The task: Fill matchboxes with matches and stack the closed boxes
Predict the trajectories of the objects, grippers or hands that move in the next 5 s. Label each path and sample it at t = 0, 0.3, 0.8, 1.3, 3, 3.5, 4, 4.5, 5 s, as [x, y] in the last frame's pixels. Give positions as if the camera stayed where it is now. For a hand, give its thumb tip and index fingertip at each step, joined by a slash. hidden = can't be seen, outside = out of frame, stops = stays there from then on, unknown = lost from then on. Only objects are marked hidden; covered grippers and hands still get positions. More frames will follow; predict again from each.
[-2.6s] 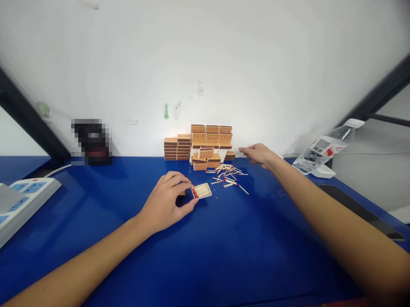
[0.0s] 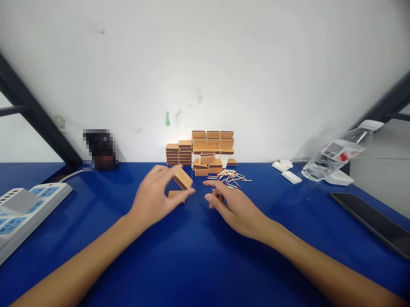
orange matchbox sleeve: [183, 177] [164, 141] [172, 142] stops
orange matchbox sleeve: [176, 196] [176, 196] [176, 196] [178, 197] [177, 186] [175, 189] stops
white matchbox tray: [291, 177] [291, 177] [291, 177] [291, 177] [282, 168] [211, 213] stops
red-tipped match: hidden hidden hidden hidden hidden hidden [228, 190] [242, 216] [242, 216]
left hand: [191, 190]/[185, 169] [176, 144]/[162, 137] [171, 154]/[167, 156] [181, 207]/[175, 194] [179, 192]/[176, 184] [201, 220]/[200, 195] [207, 222]/[205, 212] stops
right hand: [206, 196]/[201, 186] [212, 187]/[213, 195] [217, 184]/[222, 195] [242, 174]/[245, 178] [267, 173]/[277, 172] [220, 204]/[220, 196] [230, 189]/[234, 192] [229, 193]/[234, 198] [229, 193]/[235, 198]

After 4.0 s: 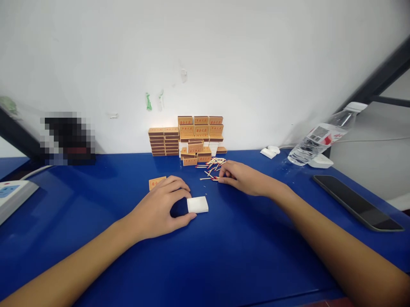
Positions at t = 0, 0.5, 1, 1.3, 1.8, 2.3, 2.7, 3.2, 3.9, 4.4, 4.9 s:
red-tipped match: hidden [215, 183] [216, 184] [212, 180] [204, 184] [200, 202] [202, 206] [201, 208] hidden hidden hidden
red-tipped match: [216, 179] [230, 205] [230, 205] [230, 205] [230, 205] [230, 205] [213, 199] [197, 202] hidden hidden hidden
few red-tipped matches: hidden hidden hidden hidden hidden hidden hidden hidden [216, 185] [215, 187] [198, 201]
right hand: [218, 178]/[222, 180] [217, 182]/[222, 187] [217, 182]/[223, 187] [214, 179]/[218, 183] [204, 187]/[199, 185] [217, 196]/[221, 197] [214, 201]/[218, 203] [208, 205]/[209, 209] [220, 184]/[224, 187] [218, 187]/[224, 192] [206, 200]/[208, 204]

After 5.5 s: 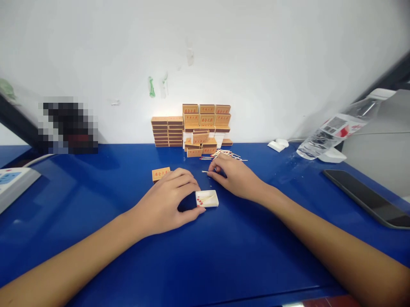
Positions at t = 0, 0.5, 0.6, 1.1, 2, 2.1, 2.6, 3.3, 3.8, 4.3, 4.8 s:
white matchbox tray: [207, 199] [205, 198] [205, 198] [203, 195] [205, 198] [205, 198] [206, 189] [205, 193] stops
red-tipped match: [207, 171] [211, 172] [212, 172] [201, 190] hidden hidden hidden hidden hidden hidden hidden
red-tipped match: hidden hidden hidden hidden hidden hidden hidden hidden [210, 166] [203, 181] [199, 181]
right hand: [211, 172]/[212, 173] [215, 173]/[207, 168] [215, 174]/[204, 170] [205, 190]/[205, 192] [203, 205]/[202, 208] [203, 204]/[203, 207] [234, 173]/[243, 175] [215, 173]/[212, 177] [213, 167]/[219, 172] [206, 183]/[198, 173] [206, 183]/[207, 185]

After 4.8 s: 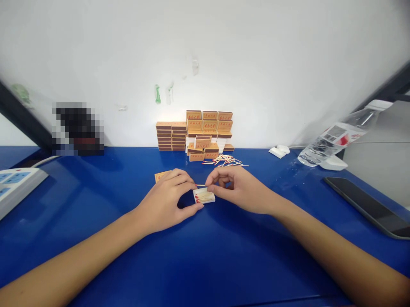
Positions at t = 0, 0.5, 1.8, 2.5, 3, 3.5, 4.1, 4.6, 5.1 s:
red-tipped match: hidden hidden hidden [205, 165] [198, 191] hidden hidden hidden hidden
red-tipped match: hidden hidden hidden hidden hidden hidden [231, 169] [216, 171] [202, 186]
right hand: [208, 187]/[209, 189] [212, 190]/[208, 191] [206, 175]/[208, 178] [207, 165]/[209, 167] [200, 189]/[204, 191] [241, 162]/[240, 164] [231, 167]/[231, 170] [221, 174]/[212, 168] [203, 184]/[207, 187]

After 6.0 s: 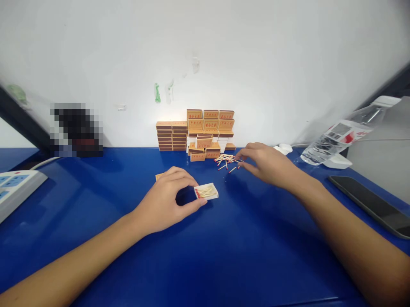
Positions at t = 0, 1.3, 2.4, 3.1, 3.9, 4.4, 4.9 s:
small bunch of red-tipped matches: hidden [223, 167] [220, 169] [220, 163] [220, 168] [218, 170] [207, 196]
right hand: [235, 165]/[234, 166] [231, 164]/[227, 165] [223, 166]/[226, 170] [222, 165]/[216, 163] [224, 167]/[226, 168] [221, 170]/[227, 176] [207, 192]/[208, 196]

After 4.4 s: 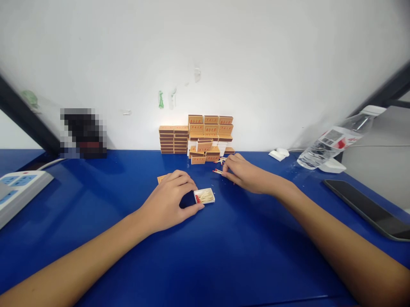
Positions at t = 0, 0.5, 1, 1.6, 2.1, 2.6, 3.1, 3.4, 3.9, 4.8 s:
small bunch of red-tipped matches: [218, 171] [208, 196] [206, 197] hidden hidden hidden hidden hidden hidden hidden
red-tipped match: hidden hidden [226, 202] [226, 202] [226, 202] [226, 202] [221, 201] [217, 181] [204, 187] [205, 193]
right hand: [222, 172]/[227, 178] [208, 193]/[209, 196] [216, 191]/[216, 194] [214, 192]/[219, 198] [216, 197]/[219, 197] [213, 187]/[214, 191] [224, 198]/[226, 201] [219, 181]/[212, 177] [205, 185]/[208, 186] [211, 192]/[211, 193]

